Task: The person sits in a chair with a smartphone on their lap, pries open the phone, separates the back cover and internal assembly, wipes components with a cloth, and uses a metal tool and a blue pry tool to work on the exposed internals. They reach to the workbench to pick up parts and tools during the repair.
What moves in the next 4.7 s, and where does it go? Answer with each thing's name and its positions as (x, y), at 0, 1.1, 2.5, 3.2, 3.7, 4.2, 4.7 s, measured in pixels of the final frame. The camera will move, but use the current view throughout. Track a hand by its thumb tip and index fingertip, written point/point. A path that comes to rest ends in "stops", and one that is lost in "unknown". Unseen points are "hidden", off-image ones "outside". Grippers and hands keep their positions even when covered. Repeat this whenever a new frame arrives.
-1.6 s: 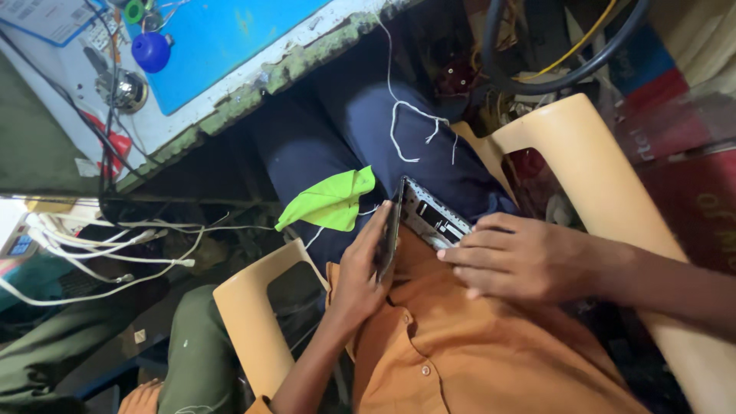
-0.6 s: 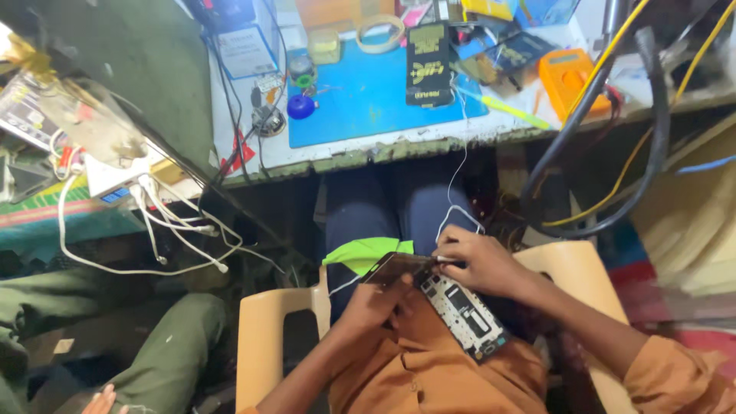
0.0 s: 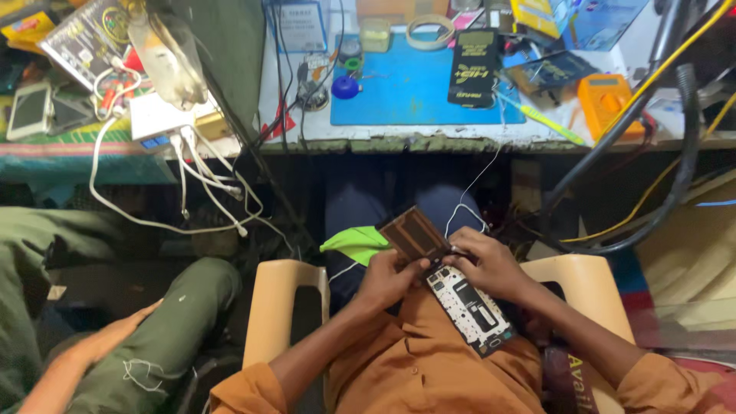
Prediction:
opened smartphone body: (468, 307) (468, 309) (494, 292) (489, 293) (488, 293) (482, 299) (492, 298)
phone display panel with copper-lined back: (414, 236) (406, 234) (410, 299) (411, 300) (412, 299) (405, 277) (382, 241)
left hand: (426, 263)/(427, 262) (419, 257)/(420, 263) (390, 278)/(412, 266) (390, 279)/(412, 268) (389, 279)/(411, 267) (375, 268)/(401, 249) (372, 252)/(389, 224)
right hand: (445, 261)/(448, 251) (448, 269)/(441, 239) (484, 269)/(479, 269) (479, 266)/(472, 269) (481, 263)/(473, 270) (466, 282)/(462, 280) (501, 245)/(483, 274)

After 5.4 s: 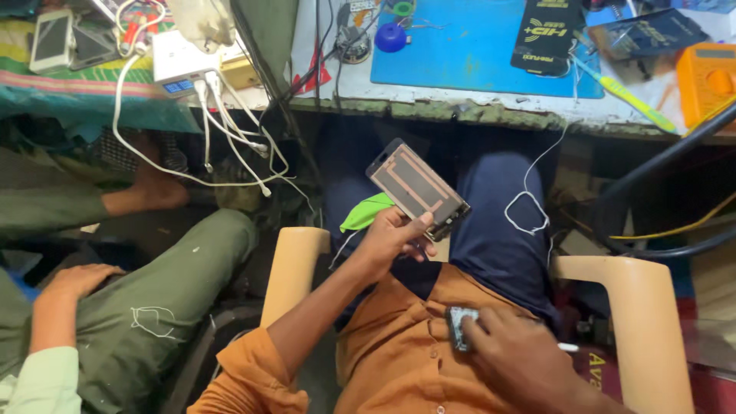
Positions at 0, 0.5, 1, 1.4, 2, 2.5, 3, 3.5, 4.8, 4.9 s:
opened smartphone body: (474, 330) (492, 333) stops
phone display panel with copper-lined back: (417, 189) (462, 230) (457, 238) (425, 215) (449, 231) (444, 229) (451, 223) (458, 217) stops
thin metal tool: (566, 347) (543, 273) (526, 277) (610, 23) hidden hidden hidden hidden hidden hidden
left hand: (427, 215)/(433, 221) (457, 253)/(471, 265) (447, 248)/(453, 248) (423, 233)/(426, 225) (443, 249)/(448, 231) (440, 244)/(445, 229) (445, 242)/(447, 229) (449, 236)/(450, 227) (453, 234)/(456, 224) (454, 234)/(456, 225)
right hand: (473, 351)/(468, 317) (507, 283)/(501, 270) (493, 276)/(491, 272) (588, 25)/outside outside outside outside outside outside outside

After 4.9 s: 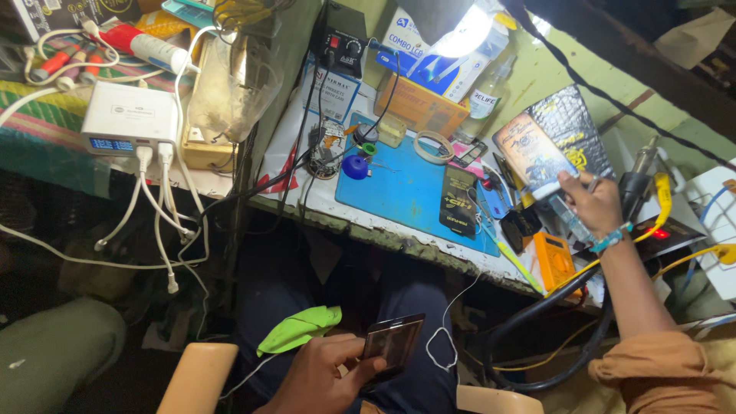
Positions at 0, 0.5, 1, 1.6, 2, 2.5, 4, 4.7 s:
phone display panel with copper-lined back: (392, 345) (390, 343) (386, 340) (382, 345) (372, 338) (373, 336) (375, 329) (379, 368)
thin metal tool: hidden hidden hidden hidden (531, 180) (522, 247) (403, 172) hidden
bunch of printed screen-protector packets: (554, 147) (557, 150) (504, 148) (530, 149) (504, 167) (504, 167) (504, 167) hidden
left hand: (384, 363)/(382, 351) (382, 362)/(378, 355) (378, 357)/(367, 358) (376, 360)/(375, 353) (367, 353)/(370, 349) (367, 350)/(369, 348) (366, 336)/(372, 341) (376, 380)/(380, 382)
right hand: (551, 161)/(548, 175) (554, 166)/(549, 176) (511, 179)/(517, 171) (530, 152)/(545, 168) (504, 174)/(512, 168) (519, 250)/(518, 239) (409, 189)/(396, 159) (408, 413)/outside

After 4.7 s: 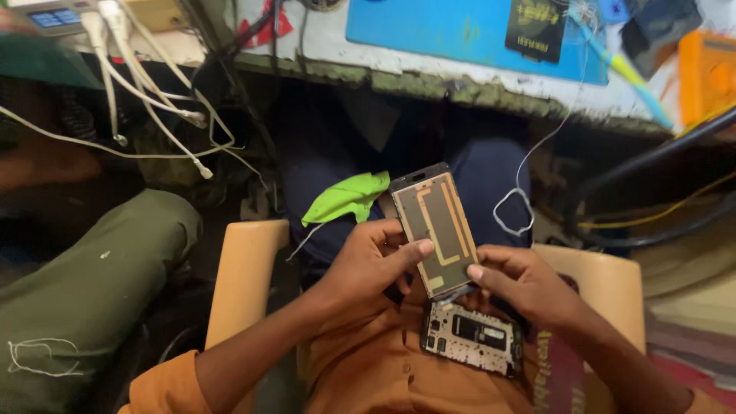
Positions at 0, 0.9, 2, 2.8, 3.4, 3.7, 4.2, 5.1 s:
phone display panel with copper-lined back: (436, 231) (441, 288) (436, 303) (430, 311) (429, 318) (427, 327) (430, 339) (426, 347)
left hand: (427, 245)/(435, 245) (434, 284)/(443, 259) (427, 273)/(435, 268) (428, 279)/(440, 275) (432, 287)/(439, 293) (437, 296)/(442, 293) (441, 311)/(451, 306) (446, 319)/(440, 318)
right hand: (470, 272)/(458, 279) (464, 266)/(457, 278) (484, 264)/(474, 270) (476, 276)/(471, 291) (474, 286)/(456, 280) (460, 290)/(456, 301) (463, 277)/(452, 298) (465, 299)/(454, 306)

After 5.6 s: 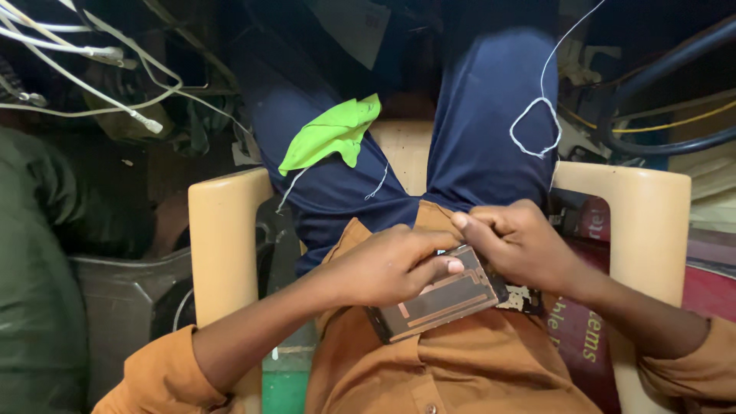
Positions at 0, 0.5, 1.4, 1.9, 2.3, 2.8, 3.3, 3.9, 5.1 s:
opened smartphone body: (517, 299) (517, 299) (517, 299) (511, 296) (522, 306) (510, 324) (527, 329) (482, 238) (472, 251)
phone display panel with copper-lined back: (437, 294) (435, 290) (405, 203) outside outside outside outside stops
left hand: (462, 264)/(455, 259) (458, 260)/(458, 254) (402, 173)/(411, 167) outside unknown
right hand: (463, 218)/(475, 243) (471, 232)/(473, 243) (511, 219)/(506, 202) (497, 252)/(510, 228) (498, 275)/(492, 238) (500, 263)/(507, 256) (494, 273)/(483, 247) (477, 211)/(460, 185) (478, 220)/(467, 209)

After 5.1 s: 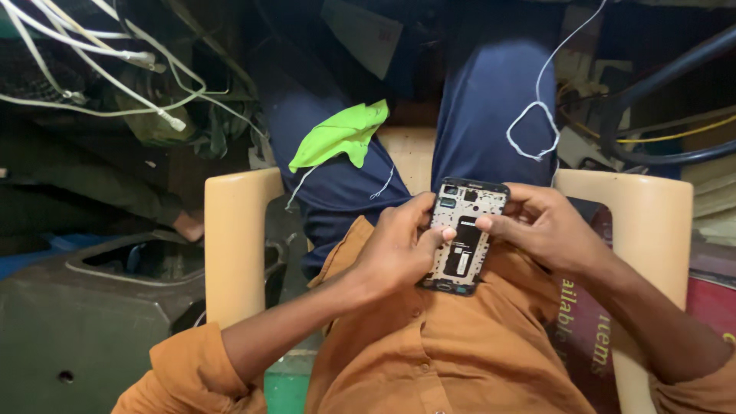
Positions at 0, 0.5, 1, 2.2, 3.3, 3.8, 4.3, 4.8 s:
opened smartphone body: (463, 236) (462, 235) (454, 221) (153, 134) (88, 186) (84, 185) (81, 178) (76, 178)
white charging cable: (124, 92) (124, 92) (124, 92) (124, 92) (108, 105) (105, 102) (112, 86) (114, 84)
left hand: (449, 229)/(450, 213) (440, 239)/(449, 211) (429, 227)/(431, 207) (166, 143)/(149, 131) (84, 196)/(77, 184) (88, 195)/(78, 184) (88, 185)/(79, 175) (83, 186)/(73, 174)
right hand: (481, 221)/(471, 211) (460, 245)/(450, 226) (445, 223)/(440, 211) (246, 66)/(240, 48) (110, 145)/(122, 132) (108, 146)/(119, 134) (112, 142)/(120, 131) (108, 143)/(109, 131)

